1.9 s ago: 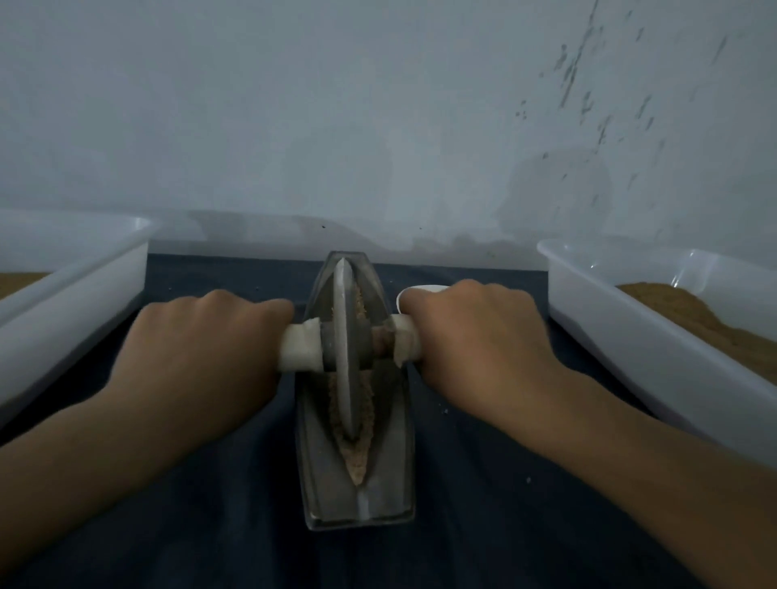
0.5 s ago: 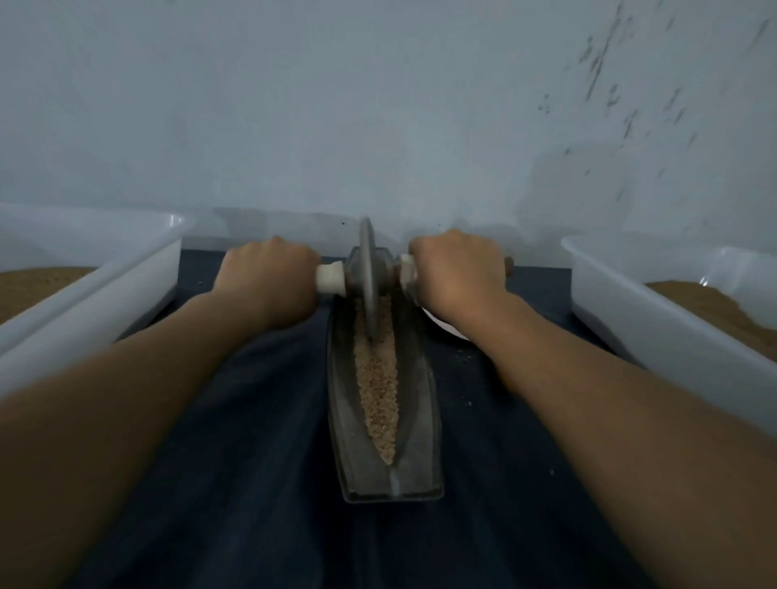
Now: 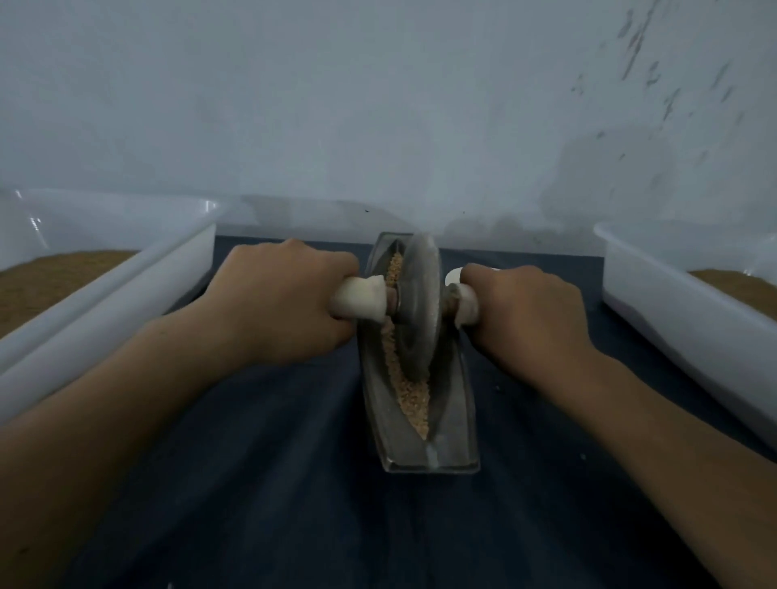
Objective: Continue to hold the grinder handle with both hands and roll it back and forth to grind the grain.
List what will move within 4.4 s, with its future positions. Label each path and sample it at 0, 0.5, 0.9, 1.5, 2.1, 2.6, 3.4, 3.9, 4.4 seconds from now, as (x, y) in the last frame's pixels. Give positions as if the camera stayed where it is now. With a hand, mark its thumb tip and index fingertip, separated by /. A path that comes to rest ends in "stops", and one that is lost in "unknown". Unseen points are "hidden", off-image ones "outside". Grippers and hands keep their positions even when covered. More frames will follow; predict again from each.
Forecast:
metal grinding wheel with taped handles: (419, 304) (398, 314) (417, 319) (412, 305) (406, 284) (409, 271) (402, 278) (408, 323) (403, 294)
left hand: (352, 316)/(340, 290) (318, 363)/(315, 343) (314, 343)/(300, 307) (331, 343)/(339, 285) (320, 283)/(306, 288) (329, 265)/(315, 270) (338, 275)/(323, 284) (323, 323)/(301, 314) (332, 293)/(313, 297)
right hand: (482, 316)/(481, 308) (479, 306)/(470, 293) (496, 339)/(486, 310) (473, 324)/(465, 306) (456, 296)/(468, 296) (456, 292)/(460, 284) (455, 286)/(465, 282) (490, 336)/(506, 323) (463, 288)/(461, 283)

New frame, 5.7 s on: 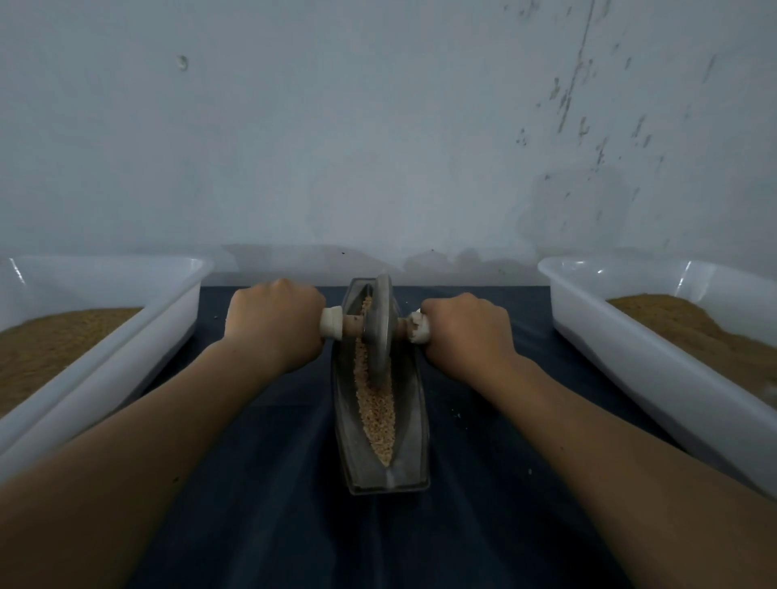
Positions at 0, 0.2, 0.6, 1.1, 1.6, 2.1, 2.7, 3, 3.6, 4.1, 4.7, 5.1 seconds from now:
metal grinding wheel with taped handles: (381, 327) (382, 336) (380, 355) (388, 330) (386, 365) (380, 366) (377, 360) (381, 360) (382, 354) (382, 345) (379, 338) (374, 323)
left hand: (315, 325)/(307, 325) (311, 338)/(306, 334) (303, 368)/(293, 359) (294, 324)/(272, 329) (293, 366)/(271, 370) (288, 376)/(267, 384) (287, 371)/(275, 379) (278, 362)/(273, 374) (281, 353)/(279, 362) (287, 344)/(286, 353) (287, 341)/(289, 348) (295, 331)/(294, 336)
right hand: (428, 337)/(432, 331) (438, 341)/(431, 333) (453, 355)/(446, 352) (461, 337)/(469, 331) (478, 385)/(475, 376) (470, 384)/(468, 369) (456, 364)/(454, 354) (456, 366)/(459, 360) (456, 365)/(458, 360) (442, 353)/(452, 350) (430, 336)/(443, 335) (431, 322)/(438, 321)

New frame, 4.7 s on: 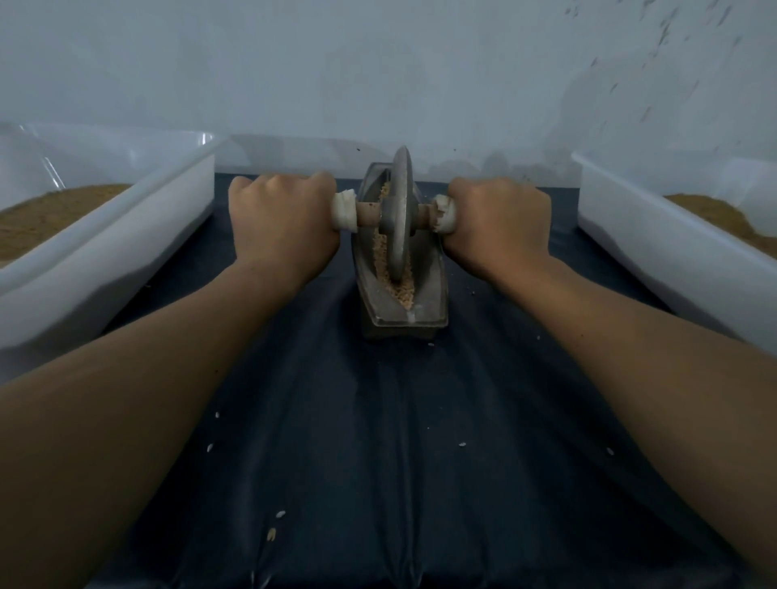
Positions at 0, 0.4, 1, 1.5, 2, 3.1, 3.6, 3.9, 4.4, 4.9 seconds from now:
metal grinding wheel with taped handles: (399, 215) (394, 202) (399, 178) (398, 173) (395, 214) (400, 196) (398, 232) (387, 195) (396, 236) (396, 213)
left hand: (307, 214)/(309, 218) (314, 207)/(313, 210) (316, 179)/(314, 177) (321, 170)/(316, 168) (322, 211)/(318, 215) (330, 191)/(327, 190) (303, 241)/(308, 236) (325, 197)/(320, 207) (320, 238)/(303, 237) (326, 211)/(316, 211)
right hand: (450, 217)/(464, 216) (452, 205)/(459, 204) (443, 188)/(453, 186) (443, 182)/(450, 180) (450, 214)/(453, 204) (438, 209)/(454, 200) (481, 247)/(480, 235) (441, 198)/(445, 189) (474, 250)/(480, 229) (455, 214)/(466, 205)

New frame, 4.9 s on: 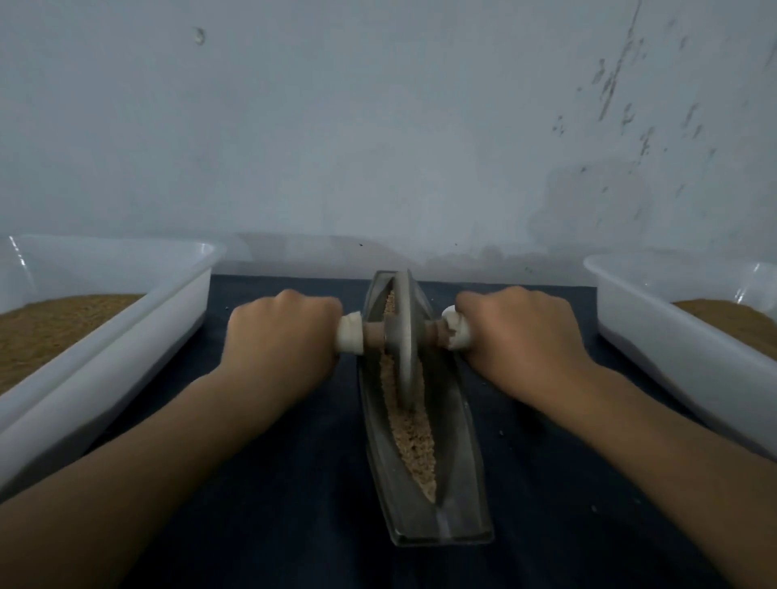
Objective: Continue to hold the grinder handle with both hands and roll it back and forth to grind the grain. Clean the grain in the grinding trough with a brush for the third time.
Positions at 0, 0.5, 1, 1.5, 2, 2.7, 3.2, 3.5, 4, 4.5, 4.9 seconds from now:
metal grinding wheel with taped handles: (406, 335) (413, 309) (409, 319) (408, 343) (407, 355) (402, 308) (397, 316) (413, 356) (405, 301) (371, 302) (334, 266)
left hand: (327, 333)/(315, 336) (341, 301)/(334, 296) (336, 308)/(332, 311) (330, 344)/(322, 345) (330, 354)/(315, 357) (351, 310)/(338, 310) (336, 321)/(326, 331) (323, 364)/(316, 357) (335, 307)/(330, 298) (324, 327)/(312, 340) (320, 310)/(314, 318)
right hand: (472, 335)/(484, 327) (457, 319)/(471, 314) (463, 322)/(475, 319) (486, 353)/(499, 346) (484, 359)/(501, 344) (464, 315)/(466, 310) (462, 315)/(461, 313) (483, 354)/(494, 351) (464, 306)/(462, 303) (518, 274)/(521, 223) (505, 367)/(529, 362)

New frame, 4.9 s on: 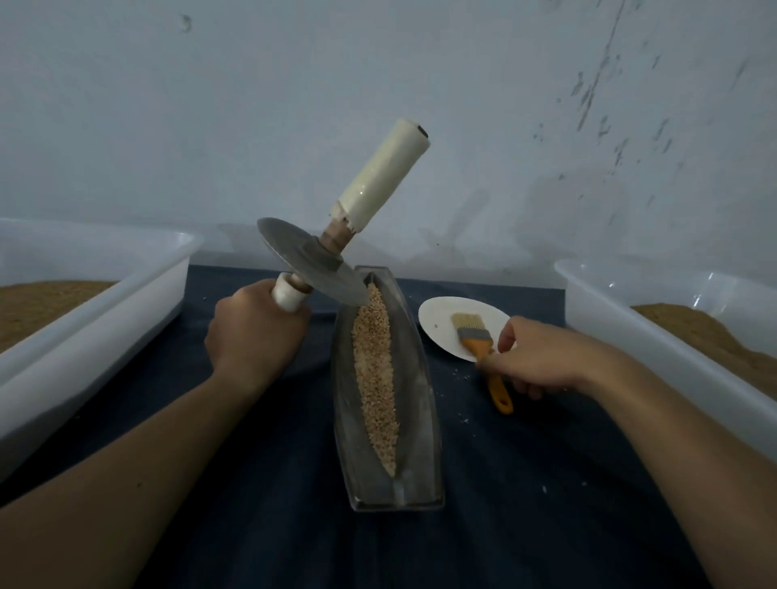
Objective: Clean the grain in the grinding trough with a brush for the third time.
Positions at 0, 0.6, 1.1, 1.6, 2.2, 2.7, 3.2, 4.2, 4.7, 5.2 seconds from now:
metal grinding wheel with taped handles: (313, 260) (290, 250) (282, 245) (282, 245) (286, 246) (289, 246) (292, 248) (295, 248) (298, 249) (303, 251)
orange-handled brush: (486, 358) (380, 252) (390, 271) (387, 290) (387, 287) (386, 286) (381, 293) (400, 267) (388, 306) (377, 341)
right hand: (475, 362)/(498, 358) (376, 239)/(386, 239) (392, 252)/(388, 256) (385, 259)/(388, 281) (386, 255)/(390, 279) (382, 246)/(389, 273) (372, 255)/(382, 277) (387, 211)/(393, 246) unknown

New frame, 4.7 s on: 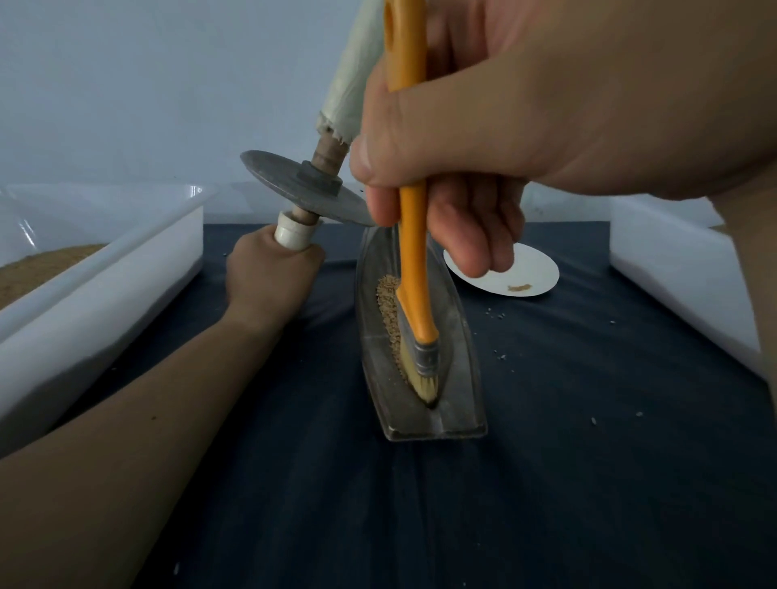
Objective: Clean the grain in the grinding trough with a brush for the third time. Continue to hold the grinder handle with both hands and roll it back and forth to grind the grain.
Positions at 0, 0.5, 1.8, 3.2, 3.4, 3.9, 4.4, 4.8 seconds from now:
metal grinding wheel with taped handles: (311, 187) (317, 189) (319, 188) (332, 198) (343, 205) (409, 236) (428, 262) (420, 280)
orange-handled brush: (412, 215) (402, 257) (398, 252) (520, 279) (525, 287) (525, 287) (525, 287) hidden
left hand: (319, 246)/(308, 257) (322, 245)/(312, 254) (320, 251)/(310, 255) (323, 251)/(312, 255) (326, 253)/(316, 259) (334, 244)/(326, 244) (334, 259)/(327, 259) (343, 272)/(325, 272)

